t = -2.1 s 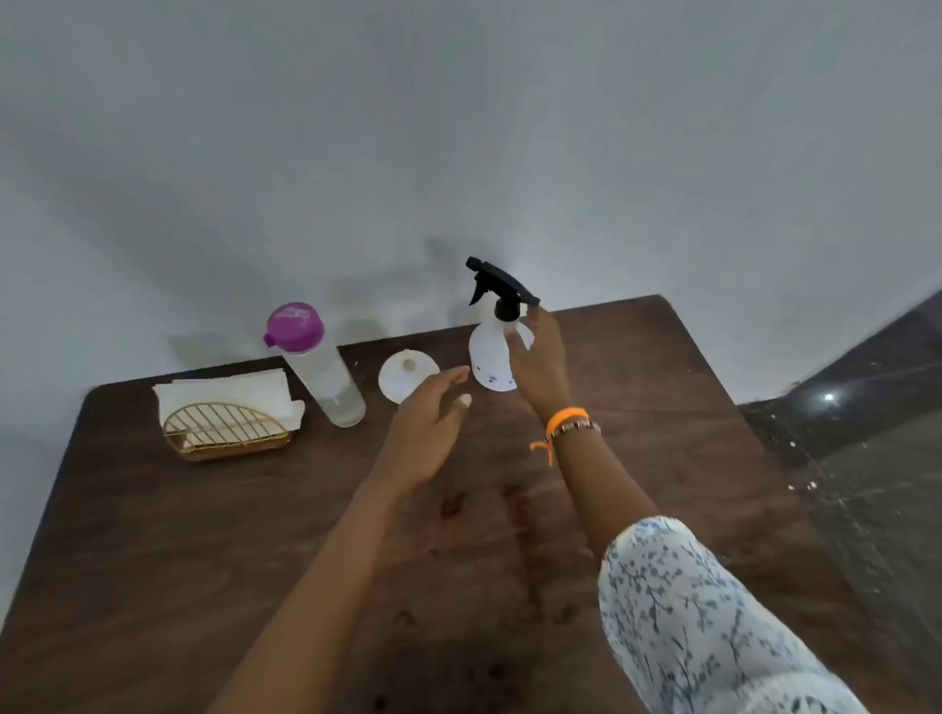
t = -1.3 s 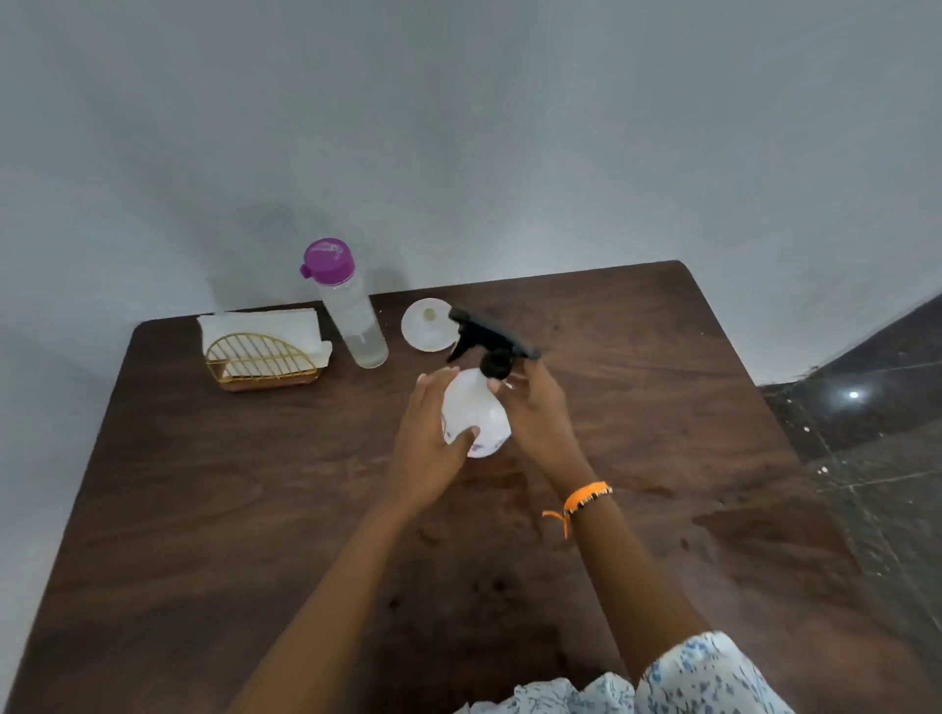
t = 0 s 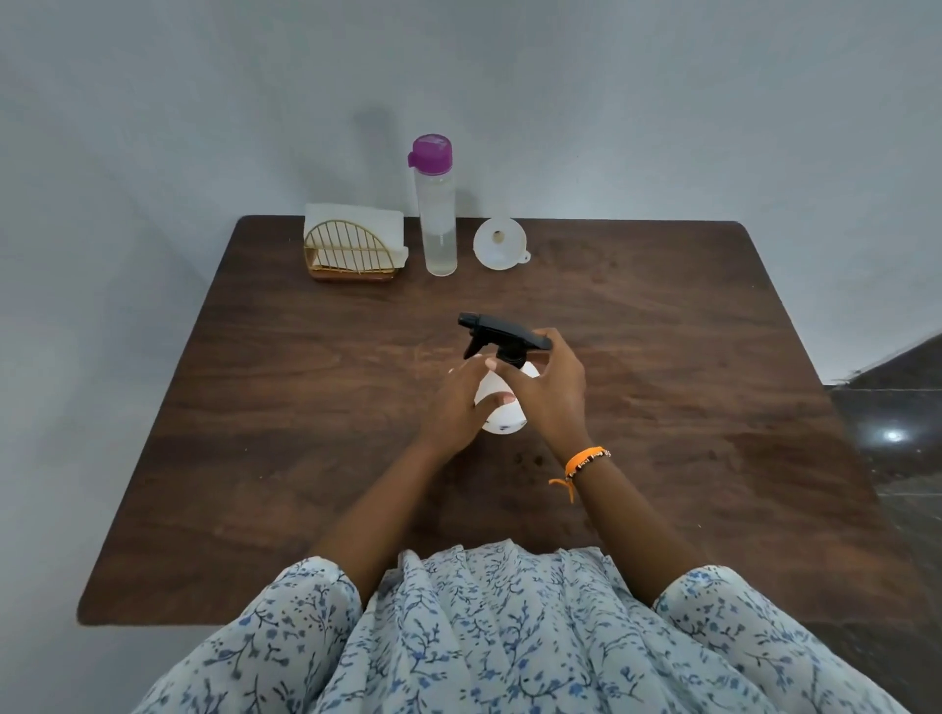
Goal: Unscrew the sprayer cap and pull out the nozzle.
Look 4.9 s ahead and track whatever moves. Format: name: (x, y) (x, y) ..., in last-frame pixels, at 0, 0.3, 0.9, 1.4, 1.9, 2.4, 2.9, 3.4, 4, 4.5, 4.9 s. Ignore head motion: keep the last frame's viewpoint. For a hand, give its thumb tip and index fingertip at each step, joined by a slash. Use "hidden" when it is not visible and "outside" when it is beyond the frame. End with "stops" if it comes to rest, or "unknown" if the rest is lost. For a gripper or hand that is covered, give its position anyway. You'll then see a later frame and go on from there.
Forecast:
black trigger nozzle with tube: (505, 336) (497, 337) (500, 346) (504, 348) (505, 348) (508, 344) (508, 340) (578, 297) (655, 201) (679, 196) (687, 249)
left hand: (516, 385)/(504, 354) (508, 387)/(487, 349) (495, 391)/(493, 362) stops
right hand: (488, 357)/(517, 341) (487, 359)/(509, 345) (489, 372)/(509, 338) (501, 379)/(506, 332) (500, 370)/(507, 334) (501, 363)/(507, 337) (495, 355)/(507, 338) (544, 314)/(552, 288) (600, 221)/(599, 215) (622, 222)/(622, 209) (639, 255)/(636, 247)

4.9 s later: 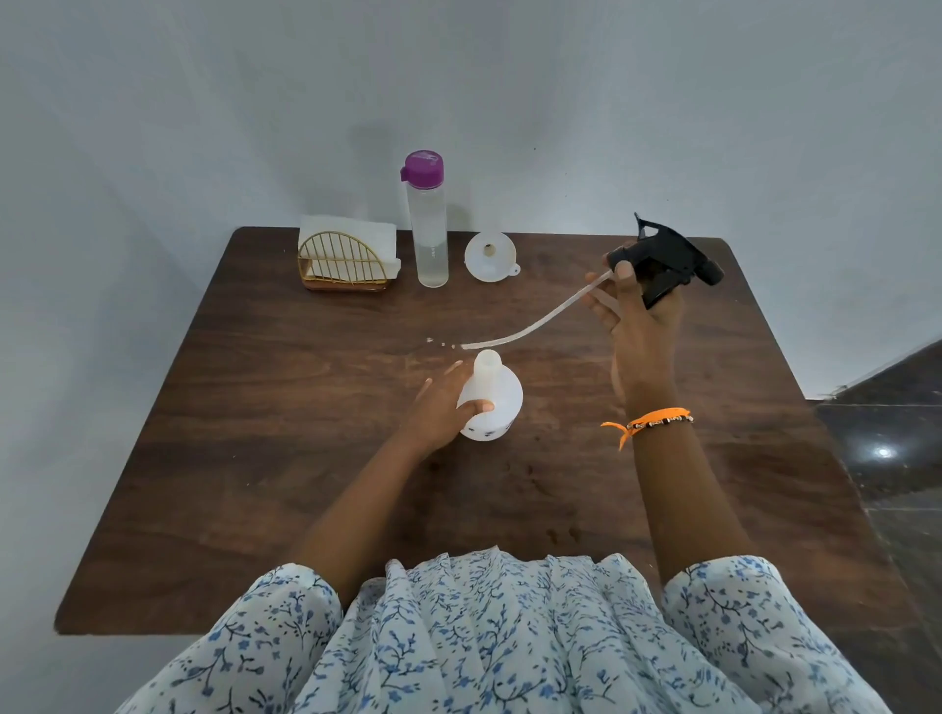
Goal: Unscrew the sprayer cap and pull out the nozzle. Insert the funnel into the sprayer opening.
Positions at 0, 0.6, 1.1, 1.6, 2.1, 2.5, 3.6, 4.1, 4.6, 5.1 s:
black trigger nozzle with tube: (664, 259) (667, 258) (661, 300) (570, 365) (544, 380) (535, 373) (547, 383) stops
white plastic funnel: (490, 256) (490, 256) (490, 256) (490, 256) (490, 256) (490, 256) (491, 255) (552, 258) (544, 288) (517, 310)
left hand: (489, 398)/(475, 359) (490, 397)/(474, 358) (490, 396)/(475, 360) (489, 397)/(476, 359) (494, 400)/(476, 363) (460, 385)/(474, 347) (490, 297)/(504, 292) (472, 304)/(484, 300) (477, 332)/(496, 338) (472, 362)/(498, 342)
right hand: (619, 265)/(617, 258) (623, 269)/(622, 260) (623, 310)/(618, 309) (559, 385)/(581, 375) (541, 403)/(561, 393) (547, 374)/(549, 372) (508, 280)/(506, 271) (568, 301)/(565, 265) (577, 308)/(559, 271) (553, 319)/(528, 285)

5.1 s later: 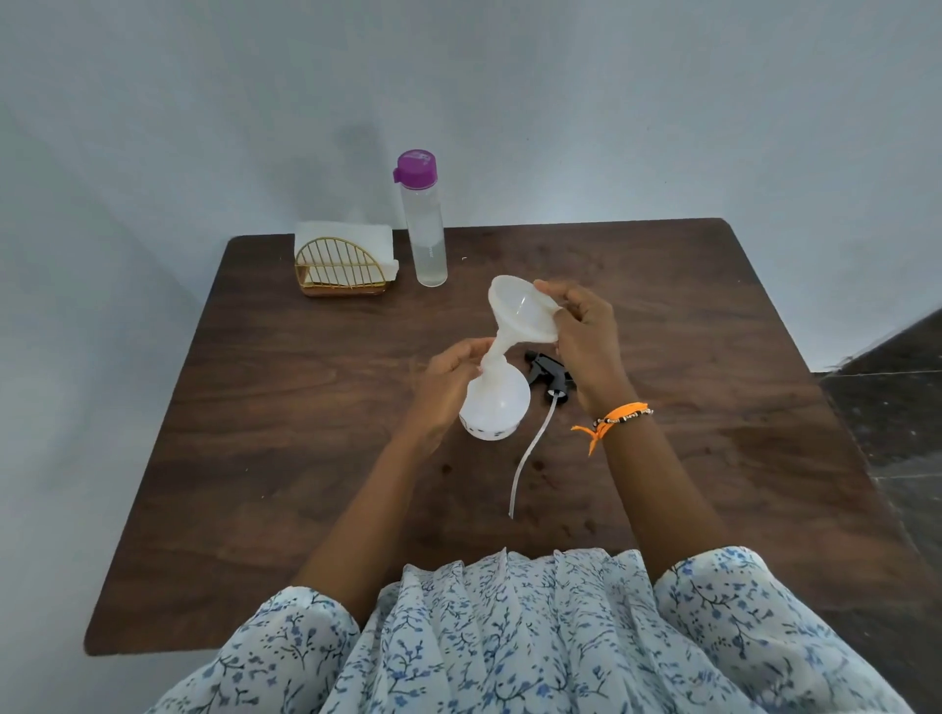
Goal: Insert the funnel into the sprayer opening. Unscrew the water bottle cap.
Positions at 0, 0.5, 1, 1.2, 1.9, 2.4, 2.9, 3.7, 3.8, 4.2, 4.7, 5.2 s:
white plastic funnel: (521, 312) (504, 335) (501, 341) (498, 341) (507, 340) (519, 344) stops
tall clear water bottle: (424, 236) (424, 236) (424, 236) (424, 236) (424, 236) (424, 236) (426, 232) (476, 183) (481, 164) (515, 115) (529, 121) (525, 117)
purple bottle cap: (415, 168) (415, 168) (415, 168) (415, 168) (415, 168) (415, 168) (415, 167) (483, 90) (497, 40) outside outside outside
left hand: (478, 365)/(503, 343) (505, 372)/(504, 356) (503, 377)/(506, 359) (500, 379)/(505, 367) (484, 355)/(492, 337) (435, 296)/(447, 276) (428, 272)/(437, 250) (455, 248)/(443, 220) (462, 247)/(440, 217) (555, 236)/(501, 172) (582, 225)/(518, 188) (551, 237)/(522, 213)
right hand: (558, 318)/(530, 285) (546, 322)/(518, 295) (542, 329)/(514, 298) (541, 328)/(513, 297) (542, 303)/(523, 286) (486, 223)/(469, 220) (421, 205)/(415, 159) (456, 123)/(485, 68) (461, 74)/(500, 18) outside outside outside

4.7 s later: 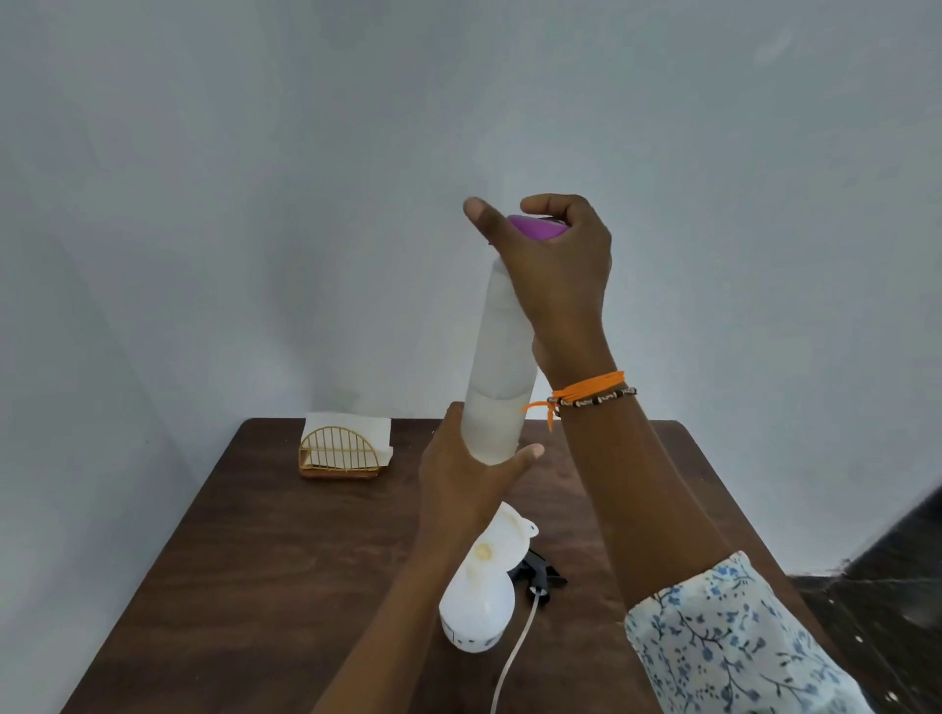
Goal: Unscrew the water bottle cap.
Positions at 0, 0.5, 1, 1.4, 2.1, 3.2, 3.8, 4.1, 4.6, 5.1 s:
tall clear water bottle: (502, 361) (499, 357) (497, 355) stops
purple bottle cap: (536, 230) (533, 220) (523, 228) (497, 222) (502, 223) (500, 226) (509, 224) (507, 224) (511, 224) (520, 197)
left hand: (540, 443)/(492, 411) (518, 450)/(494, 431) (536, 447)/(502, 420) (529, 437)/(498, 415) (520, 438)/(483, 408) (522, 447)/(491, 416) (523, 440)/(489, 406) (525, 438)/(486, 402) (526, 443)/(491, 412) (521, 445)/(489, 418)
right hand: (475, 192)/(523, 197) (469, 227)/(491, 217) (474, 210)/(544, 188) (549, 214)/(553, 186) (466, 226)/(557, 174) (511, 215)/(545, 182) (462, 215)/(546, 169) (492, 218)/(542, 175) (466, 214)/(541, 164) (516, 197)/(517, 160)

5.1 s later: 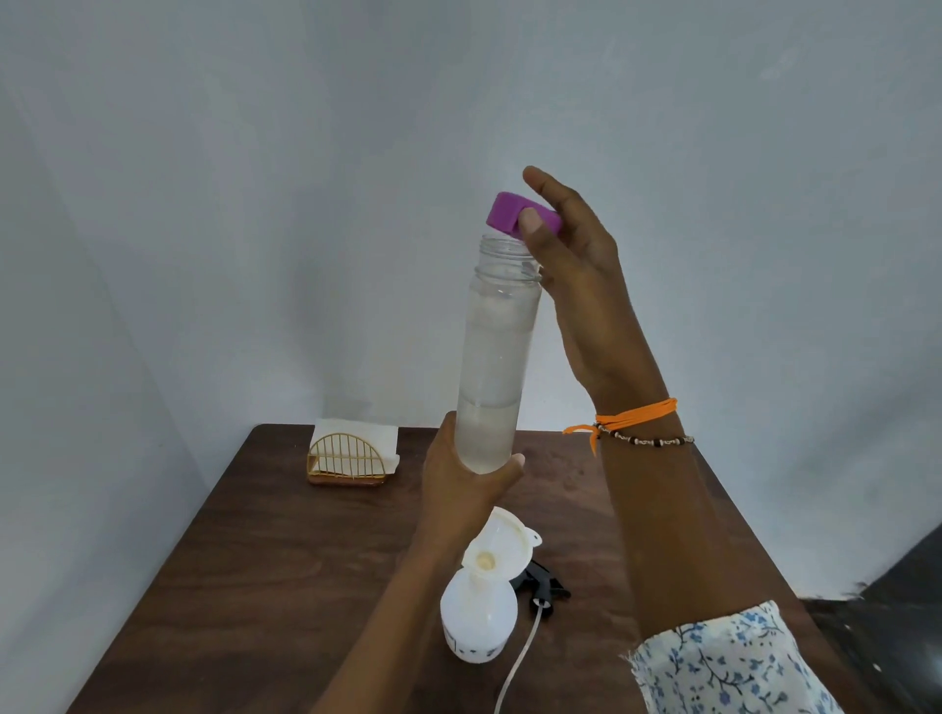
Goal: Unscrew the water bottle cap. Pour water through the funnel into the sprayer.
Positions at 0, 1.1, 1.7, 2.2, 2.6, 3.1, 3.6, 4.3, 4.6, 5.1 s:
white plastic funnel: (500, 546) (500, 546) (500, 546) (500, 546) (500, 546) (500, 546) (482, 552) (475, 551) stops
tall clear water bottle: (496, 362) (502, 389) (504, 392) (507, 397) (514, 401) (554, 437) (567, 523) (568, 562) (574, 558) (579, 556)
purple bottle cap: (521, 216) (569, 526) (579, 620) stops
left hand: (523, 454)/(493, 427) (550, 491)/(499, 459) (534, 507)/(498, 467) (549, 506)/(499, 464) (552, 513)/(501, 454) (526, 542)/(475, 440) (517, 598)/(476, 499) (510, 579)/(473, 503) stops
right hand: (519, 214)/(522, 178) (565, 513)/(570, 525) (565, 624)/(595, 599) (543, 408)/(545, 387) (495, 400)/(527, 359) (523, 433)/(557, 385) (536, 536)/(554, 468) (535, 580)/(545, 510) (544, 575)/(554, 510) (542, 575)/(547, 510)

